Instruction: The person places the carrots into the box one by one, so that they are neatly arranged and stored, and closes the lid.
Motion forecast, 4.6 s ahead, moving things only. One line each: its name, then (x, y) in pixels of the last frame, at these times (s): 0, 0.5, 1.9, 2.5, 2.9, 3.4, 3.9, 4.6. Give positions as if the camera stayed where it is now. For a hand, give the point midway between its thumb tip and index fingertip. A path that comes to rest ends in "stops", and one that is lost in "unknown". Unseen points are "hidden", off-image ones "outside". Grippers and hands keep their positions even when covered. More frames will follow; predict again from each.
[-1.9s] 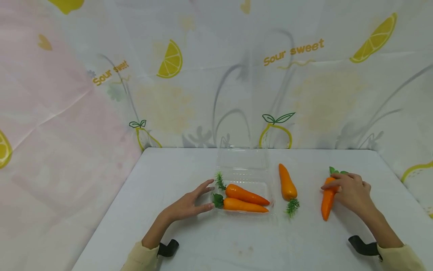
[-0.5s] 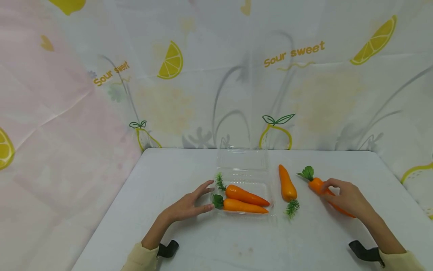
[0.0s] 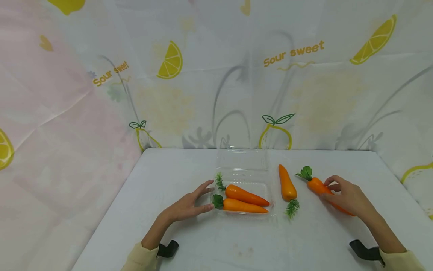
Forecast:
orange carrot with broad leaves: (329, 195) (327, 194) (292, 175) (274, 172) (262, 173) (251, 175) (247, 179) (245, 185)
right hand: (320, 192) (321, 192) (287, 174) (269, 171) (257, 171) (246, 174) (242, 179) (241, 186)

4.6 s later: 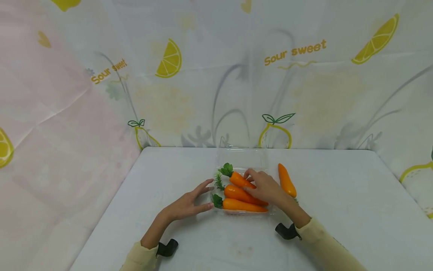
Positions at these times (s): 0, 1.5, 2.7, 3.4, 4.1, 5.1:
orange carrot with feathery leaves: (287, 183) (287, 183) (287, 183) (288, 184) (292, 185) (296, 187)
right hand: (241, 185) (261, 178) (278, 181) (280, 187) (288, 186) (297, 186)

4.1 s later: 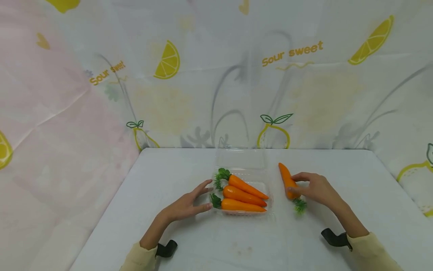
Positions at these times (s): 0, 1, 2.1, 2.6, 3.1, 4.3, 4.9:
orange carrot with feathery leaves: (289, 184) (292, 185) (306, 196) (306, 196) (308, 195) (305, 194) (291, 183)
right hand: (286, 186) (295, 186) (304, 189) (303, 187) (299, 181) (294, 182) (280, 170)

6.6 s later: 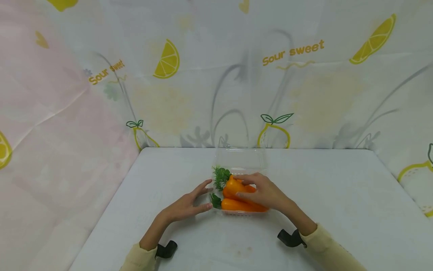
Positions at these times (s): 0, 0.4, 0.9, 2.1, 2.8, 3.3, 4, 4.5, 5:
right hand: (231, 187) (230, 191) (231, 194) (261, 167) (266, 163) (266, 162) (268, 169) (273, 178) (272, 187)

